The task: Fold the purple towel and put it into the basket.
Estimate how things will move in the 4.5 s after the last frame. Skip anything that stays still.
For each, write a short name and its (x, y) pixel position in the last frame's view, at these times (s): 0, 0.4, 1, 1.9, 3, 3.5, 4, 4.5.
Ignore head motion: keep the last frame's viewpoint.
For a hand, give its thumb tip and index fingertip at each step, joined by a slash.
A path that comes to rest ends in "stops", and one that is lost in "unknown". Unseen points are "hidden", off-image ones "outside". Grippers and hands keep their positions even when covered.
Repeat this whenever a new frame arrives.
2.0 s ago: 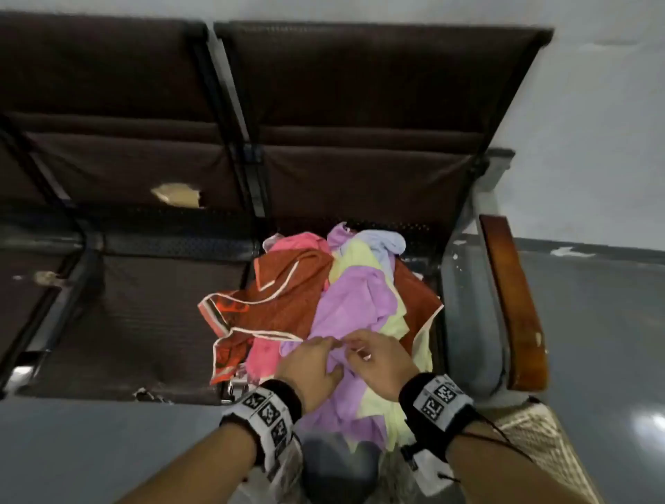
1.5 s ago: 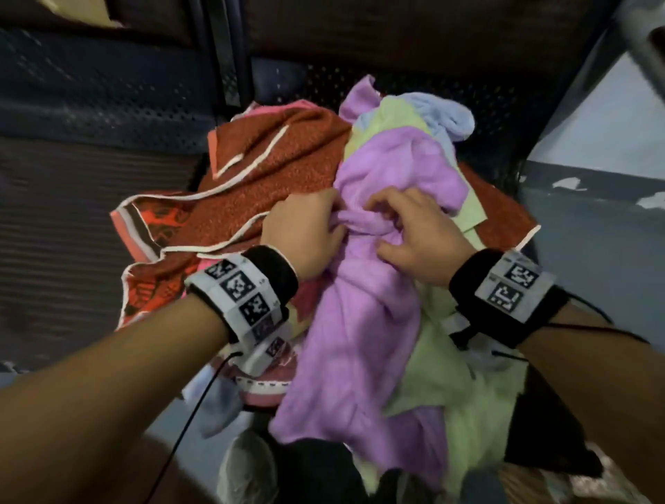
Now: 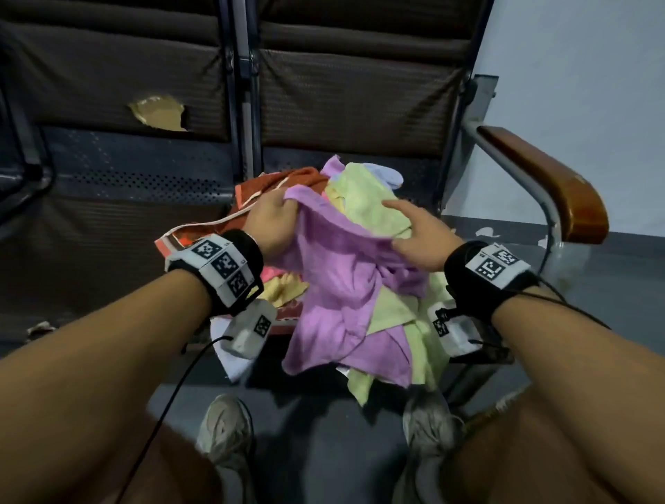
purple towel: (341, 275) (342, 271) (344, 264) (345, 261) (344, 257) (356, 247) (342, 250) (339, 256)
left hand: (295, 193)/(311, 203) (325, 199)/(332, 207) (316, 205)/(318, 208) (345, 215)/(346, 199) (308, 173)/(316, 161) (291, 177)/(313, 173) (255, 192)/(259, 177) (248, 172)/(260, 160)
right hand: (392, 239)/(382, 201) (384, 234)/(390, 240) (383, 200)/(372, 209) (378, 208)/(367, 207) (370, 235)/(353, 243) (406, 178)/(405, 192) (396, 206)/(389, 220) (392, 255)/(405, 266)

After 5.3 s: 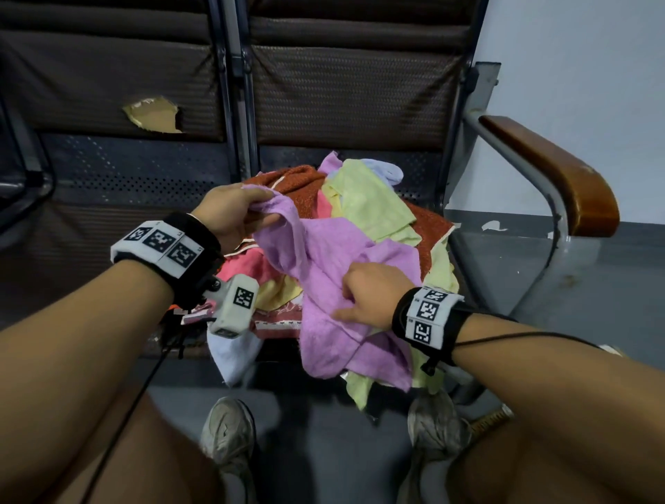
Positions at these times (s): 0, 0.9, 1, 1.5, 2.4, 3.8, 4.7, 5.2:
purple towel: (332, 265) (329, 273) (330, 274) (339, 264) (373, 177) (381, 47) (362, 260) (361, 252)
left hand: (271, 196)/(277, 195) (241, 216)/(238, 226) (237, 220)/(237, 226) (217, 189)/(232, 203) outside/(241, 31) outside/(339, 0) (321, 217)/(320, 229) (345, 296)/(345, 266)
right hand: (329, 308)/(358, 298) (381, 296)/(394, 298) (383, 290)/(397, 298) (434, 225)/(412, 215) (508, 0)/(506, 73) outside/(462, 2) (397, 228)/(398, 232) (381, 287)/(379, 271)

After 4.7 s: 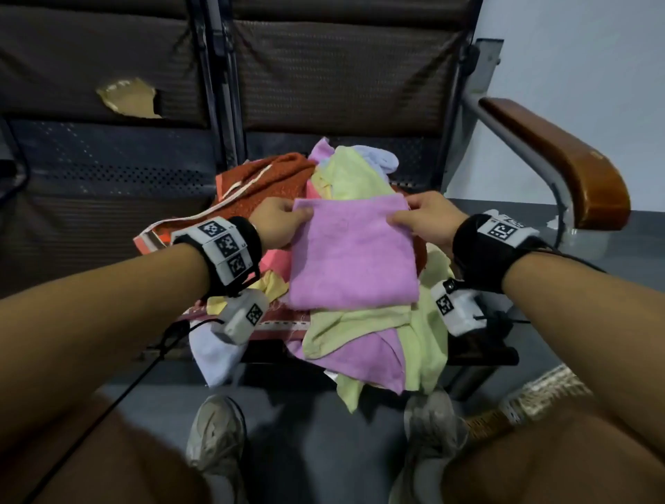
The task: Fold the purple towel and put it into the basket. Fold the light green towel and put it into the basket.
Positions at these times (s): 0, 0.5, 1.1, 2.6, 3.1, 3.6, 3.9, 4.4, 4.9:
purple towel: (353, 255) (352, 247) (352, 268) (642, 355) (578, 430) (551, 430) (571, 435) (571, 435) hidden
left hand: (309, 209)/(308, 222) (334, 294)/(335, 261) (317, 245)/(308, 256) (593, 372)/(600, 363) (569, 415)/(552, 414) (552, 401)/(537, 405) (614, 409)/(614, 417) (441, 257)/(437, 266) (335, 268)/(317, 244)
right hand: (390, 221)/(391, 225) (373, 285)/(372, 266) (386, 252)/(395, 267) outside (591, 420)/(580, 418) (559, 420)/(552, 424) (595, 399)/(592, 410) (453, 269)/(442, 274) (367, 251)/(360, 211)

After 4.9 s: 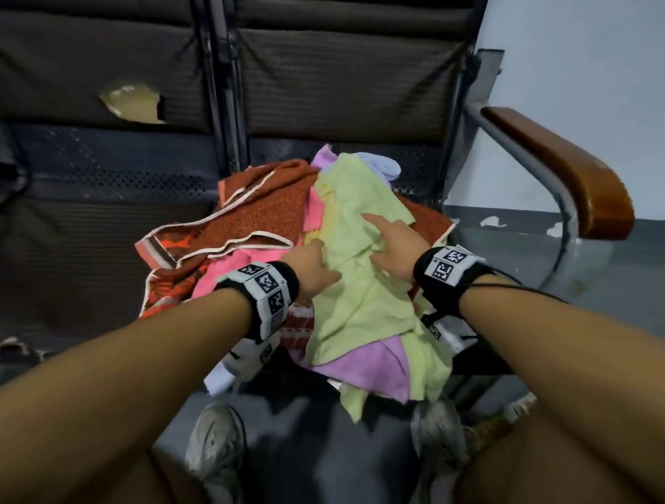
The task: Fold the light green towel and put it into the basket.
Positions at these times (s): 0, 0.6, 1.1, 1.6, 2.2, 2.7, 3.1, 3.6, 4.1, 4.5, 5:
light green towel: (355, 265) (354, 264) (350, 263) (338, 253) (333, 250) (331, 257) (331, 249) (349, 246) (353, 238) (353, 243) (379, 207)
left hand: (339, 276)/(321, 250) (324, 204)/(330, 220) (335, 213)/(329, 222) (267, 193)/(281, 171) (261, 189)/(276, 191) (287, 186)/(292, 188) (274, 174)/(283, 170) (286, 206)/(286, 204) (226, 187)/(240, 198) (220, 201)/(239, 196) (262, 153)/(256, 152)
right hand: (370, 258)/(364, 218) (376, 221)/(383, 210) (388, 199)/(384, 202) (403, 211)/(397, 221) (374, 219)/(392, 240) (354, 226)/(336, 218) (351, 241)/(342, 254) (367, 222)/(361, 223) (403, 224)/(406, 239) (439, 221)/(418, 227) (460, 136)/(471, 169)

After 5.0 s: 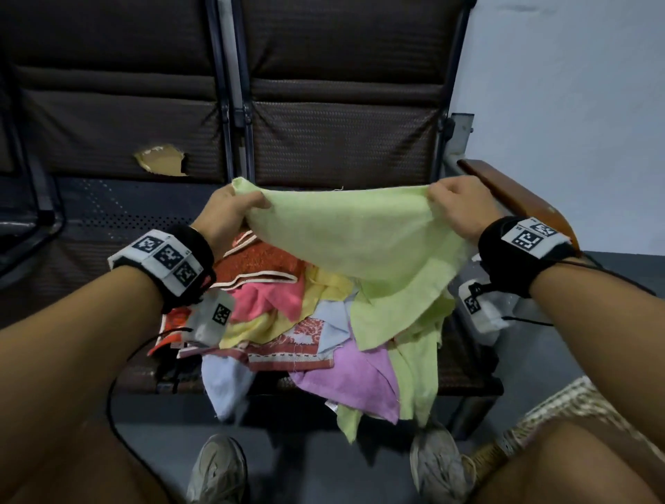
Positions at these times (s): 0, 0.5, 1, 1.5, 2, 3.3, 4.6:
light green towel: (369, 244) (360, 193) (337, 264) (370, 259) (371, 148) (352, 284) (372, 289)
left hand: (270, 203)/(266, 202) (239, 85)/(241, 112) (364, 139)/(373, 165) (336, 167)/(342, 171) (335, 103)/(342, 99) (338, 297)/(335, 284) (354, 265)/(349, 252)
right hand: (429, 188)/(439, 213) (449, 103)/(443, 135) (356, 138)/(350, 150) (376, 174)/(374, 180) (412, 108)/(418, 129) (369, 299)/(372, 295) (364, 281)/(362, 250)

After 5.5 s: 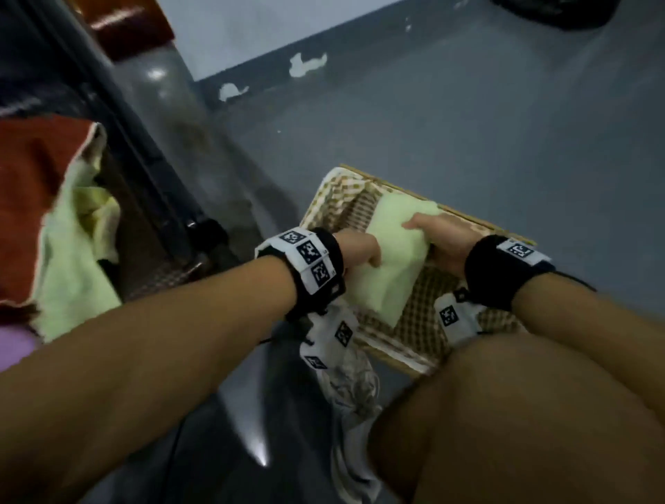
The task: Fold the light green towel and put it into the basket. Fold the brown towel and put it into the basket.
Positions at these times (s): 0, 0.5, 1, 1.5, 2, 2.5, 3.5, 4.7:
light green towel: (393, 255) (394, 287) (380, 279) (380, 279) hidden hidden hidden hidden
right hand: (403, 227)/(400, 227) (395, 268)/(399, 273) (387, 240)/(387, 245) (99, 195)/(121, 208) outside outside outside outside

